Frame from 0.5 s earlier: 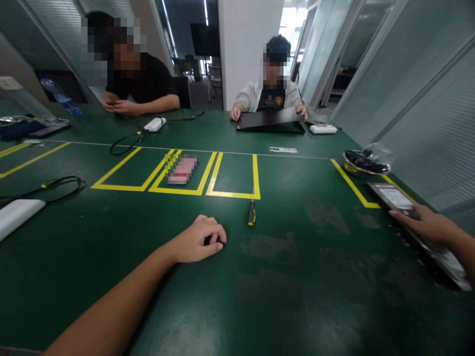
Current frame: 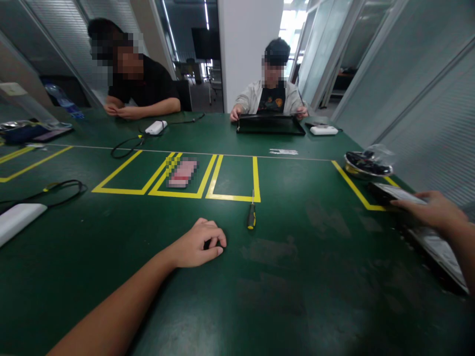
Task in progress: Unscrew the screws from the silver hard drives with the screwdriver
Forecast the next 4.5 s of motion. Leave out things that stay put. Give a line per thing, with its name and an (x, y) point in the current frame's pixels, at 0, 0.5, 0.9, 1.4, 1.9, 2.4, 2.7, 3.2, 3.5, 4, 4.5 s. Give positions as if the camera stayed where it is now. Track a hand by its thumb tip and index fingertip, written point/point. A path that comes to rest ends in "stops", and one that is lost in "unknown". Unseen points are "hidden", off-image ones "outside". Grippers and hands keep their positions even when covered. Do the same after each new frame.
silver hard drive: (399, 197) (335, 208) (225, 227) (204, 245) (213, 263) (223, 285) stops
left hand: (219, 251)/(223, 248) (222, 242)/(224, 237) (204, 224)/(217, 210) (198, 218)/(204, 212) (212, 233)/(214, 231) (223, 238)/(214, 241) (224, 237)/(215, 239) (224, 237)/(215, 239) (224, 237)/(215, 240) (225, 236)/(216, 238) (224, 235)/(219, 237)

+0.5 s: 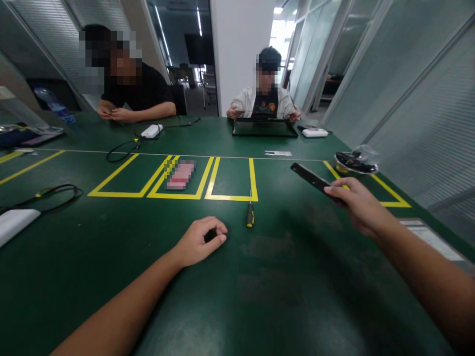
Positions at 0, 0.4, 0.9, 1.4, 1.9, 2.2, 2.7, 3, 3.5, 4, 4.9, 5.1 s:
silver hard drive: (327, 202) (230, 219) (210, 237) (219, 255) (228, 274) stops
left hand: (224, 237)/(226, 233) (208, 220)/(218, 208) (201, 216)/(206, 211) (215, 229)/(216, 228) (225, 234)/(216, 238) (225, 233)/(217, 236) (226, 233)/(217, 236) (226, 233)/(217, 237) (226, 232)/(217, 236) (225, 231)/(220, 234) (237, 253)/(242, 243) (236, 254)/(241, 249)

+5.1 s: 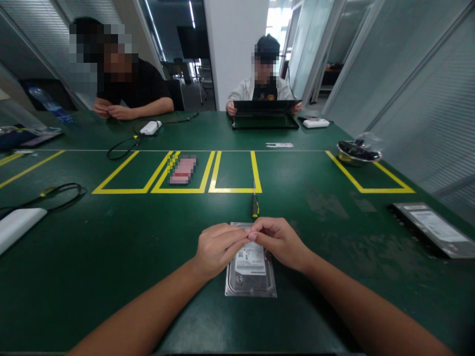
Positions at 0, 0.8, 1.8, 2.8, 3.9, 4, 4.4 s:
black and yellow screwdriver: (255, 200) (255, 200) (262, 193) (278, 194) (254, 218) stops
left hand: (246, 241)/(251, 235) (237, 227)/(238, 230) (237, 227)/(238, 232) (236, 219)/(239, 227) (229, 216)/(231, 216) (229, 215)/(231, 216) (223, 209)/(223, 211)
right hand: (249, 236)/(251, 241) (254, 222)/(250, 212) (249, 203)/(251, 203) (266, 210)/(262, 202) (254, 240)/(242, 227) stops

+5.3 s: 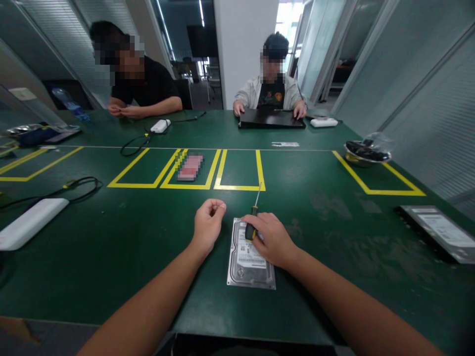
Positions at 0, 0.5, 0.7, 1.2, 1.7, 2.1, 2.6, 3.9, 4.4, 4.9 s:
black and yellow screwdriver: (254, 214) (250, 222) (256, 222) (244, 245) (245, 240) (246, 236) (258, 227) (263, 221) stops
left hand: (225, 205)/(224, 206) (227, 206)/(227, 208) (231, 208)/(231, 210) (231, 209)/(231, 211) (232, 207)/(232, 210) (234, 208)/(233, 212) (236, 211)/(234, 212) (235, 211)/(235, 208) (233, 213)/(234, 211) (233, 215)/(237, 215)
right hand: (255, 234)/(242, 222) (251, 238)/(239, 229) (257, 241)/(244, 230) (238, 292)/(233, 255) (236, 289)/(234, 247) (236, 285)/(236, 244) (244, 262)/(245, 233) (256, 238)/(255, 229) stops

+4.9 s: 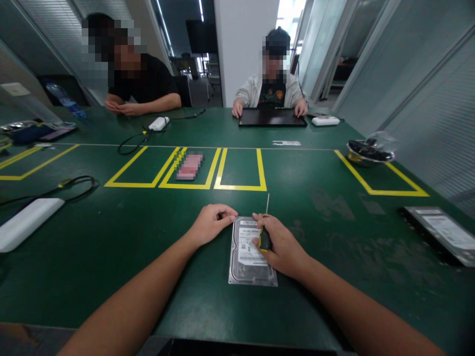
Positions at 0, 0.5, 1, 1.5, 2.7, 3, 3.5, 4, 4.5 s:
black and yellow screwdriver: (266, 223) (266, 224) (266, 224) (266, 224) (264, 224) (265, 224) (265, 221) (271, 207) (254, 183)
left hand: (235, 217)/(239, 217) (235, 218)/(236, 217) (235, 217)/(236, 219) (234, 218)/(235, 218) (242, 225)/(238, 221) (242, 225)/(238, 221) (237, 222)/(236, 219) (228, 217)/(232, 217) (230, 218)/(232, 218)
right hand: (259, 241)/(257, 232) (259, 241)/(256, 232) (259, 240)/(256, 231) (258, 241)/(256, 231) (257, 239)/(254, 229) (257, 239)/(254, 230) (258, 234)/(253, 221) (257, 212)/(257, 197) (241, 184)/(252, 189)

